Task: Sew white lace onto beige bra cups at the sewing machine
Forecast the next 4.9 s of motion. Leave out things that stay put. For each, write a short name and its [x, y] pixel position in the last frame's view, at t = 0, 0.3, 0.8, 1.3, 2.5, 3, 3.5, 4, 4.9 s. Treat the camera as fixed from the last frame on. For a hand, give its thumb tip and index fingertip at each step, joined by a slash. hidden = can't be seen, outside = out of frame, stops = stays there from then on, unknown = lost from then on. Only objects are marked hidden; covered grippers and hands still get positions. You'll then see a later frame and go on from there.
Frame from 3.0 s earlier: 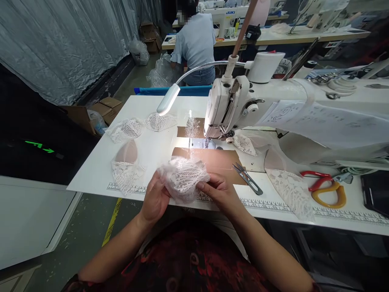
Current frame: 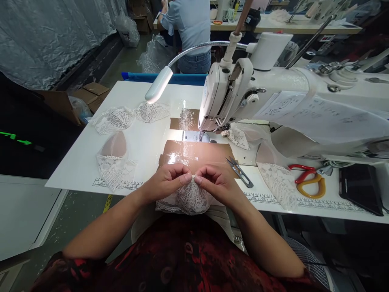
beige bra cup with white lace: [187, 195] [186, 196] [193, 196] [192, 177] [187, 195] [147, 141] [183, 144] [186, 158] [185, 143]
left hand: [192, 176]/[190, 182] [191, 173]/[187, 182] [197, 203]/[201, 194] [179, 184]/[191, 174] [192, 187]/[190, 191] [157, 130]/[153, 136] [211, 160]/[201, 165] [198, 154]/[203, 154] [196, 143]/[201, 141]
right hand: [194, 178]/[195, 182] [201, 186]/[194, 179] [205, 172]/[206, 176] [213, 161]/[213, 163] [192, 184]/[198, 189] [237, 169]/[234, 168] [212, 155]/[205, 158] [209, 157]/[202, 159] [209, 151]/[199, 147]

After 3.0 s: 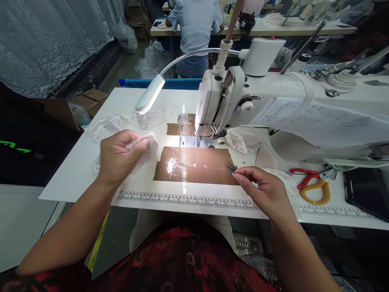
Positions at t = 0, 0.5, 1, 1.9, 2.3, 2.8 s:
beige bra cup with white lace: [141, 151] [179, 151] [184, 165] [183, 149] [182, 147] [180, 144]
left hand: [150, 139]/[147, 146] [209, 167]/[199, 173] [195, 161]/[201, 160] [193, 149]/[198, 147] [192, 148]/[198, 145] [189, 148]/[195, 139]
right hand: [236, 177]/[233, 175] [210, 161]/[203, 165] [207, 163]/[200, 165] [207, 157]/[197, 152] [207, 158]/[197, 153] [206, 158]/[196, 149]

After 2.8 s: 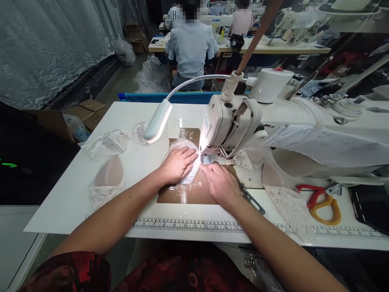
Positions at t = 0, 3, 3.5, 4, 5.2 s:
beige bra cup with white lace: [184, 161] hidden hidden [108, 185] [108, 185]
beige bra cup with white lace: [108, 181] [177, 209] [178, 218] [178, 228] [177, 222]
right hand: [212, 176]/[200, 166] [202, 238]/[206, 234] [204, 240]/[208, 236] [210, 248]/[212, 247] [219, 241]/[214, 238]

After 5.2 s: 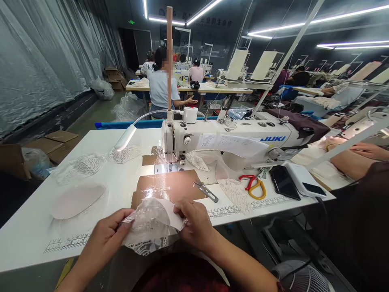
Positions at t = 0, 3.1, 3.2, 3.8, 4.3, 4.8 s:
beige bra cup with white lace: [152, 225] [167, 228] [165, 224] [164, 224] [165, 221] [168, 214]
left hand: [133, 221]/[138, 215] [162, 237]/[166, 213] [163, 232]/[166, 217] [166, 222]/[169, 214] [167, 207]/[169, 210] [170, 198]/[167, 206]
right hand: [180, 220]/[175, 216] [171, 225]/[170, 221] [169, 223]/[169, 222] [170, 210]/[172, 215] [169, 205]/[170, 204] [170, 196]/[173, 200]

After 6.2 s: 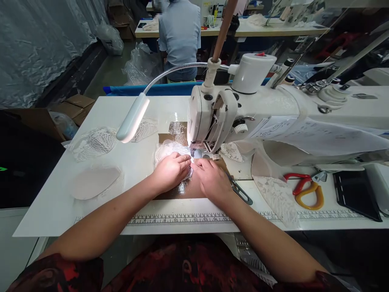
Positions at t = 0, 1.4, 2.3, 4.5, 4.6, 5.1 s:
beige bra cup with white lace: [172, 159] [180, 190] [184, 210] [180, 175] [177, 177] [176, 179]
left hand: [191, 168]/[193, 164] [174, 206]/[188, 213] [184, 193]/[189, 180] [182, 176]/[182, 175] [182, 178]/[182, 176] [183, 172]/[183, 174]
right hand: [200, 172]/[192, 165] [203, 175]/[193, 169] [203, 177]/[193, 172] [200, 173]/[194, 166] [200, 176]/[190, 170] [202, 183]/[192, 181]

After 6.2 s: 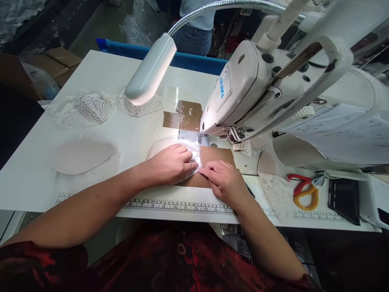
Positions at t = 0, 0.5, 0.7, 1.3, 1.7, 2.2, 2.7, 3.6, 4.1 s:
beige bra cup with white lace: [176, 158] [176, 159] [176, 159] [175, 160] [176, 160] [177, 156] [177, 150] [177, 138] [175, 136]
left hand: [194, 171]/[194, 167] [193, 170]/[195, 167] [193, 170]/[195, 167] [198, 162]/[199, 158] [196, 162]/[199, 155] [192, 156]/[200, 149] [185, 155]/[198, 149] [188, 146]/[198, 142] [189, 143]/[196, 138]
right hand: [208, 173]/[198, 172] [217, 172]/[204, 169] [213, 171]/[200, 166] [211, 170]/[200, 167] [210, 170]/[201, 168] [208, 166]/[201, 165] [209, 165]/[200, 163] [209, 156]/[198, 149] [209, 155]/[198, 148]

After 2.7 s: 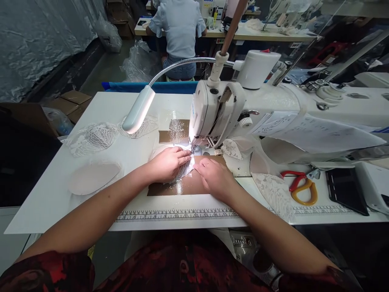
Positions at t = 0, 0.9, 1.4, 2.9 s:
beige bra cup with white lace: [173, 162] [172, 152] [170, 151] [176, 159]
left hand: [180, 166]/[192, 159] [182, 158]/[192, 153] [182, 155]/[189, 150] [187, 163]/[193, 158]
right hand: [203, 173]/[196, 172] [202, 165]/[193, 160] [201, 164]/[191, 158] [197, 163]/[192, 159]

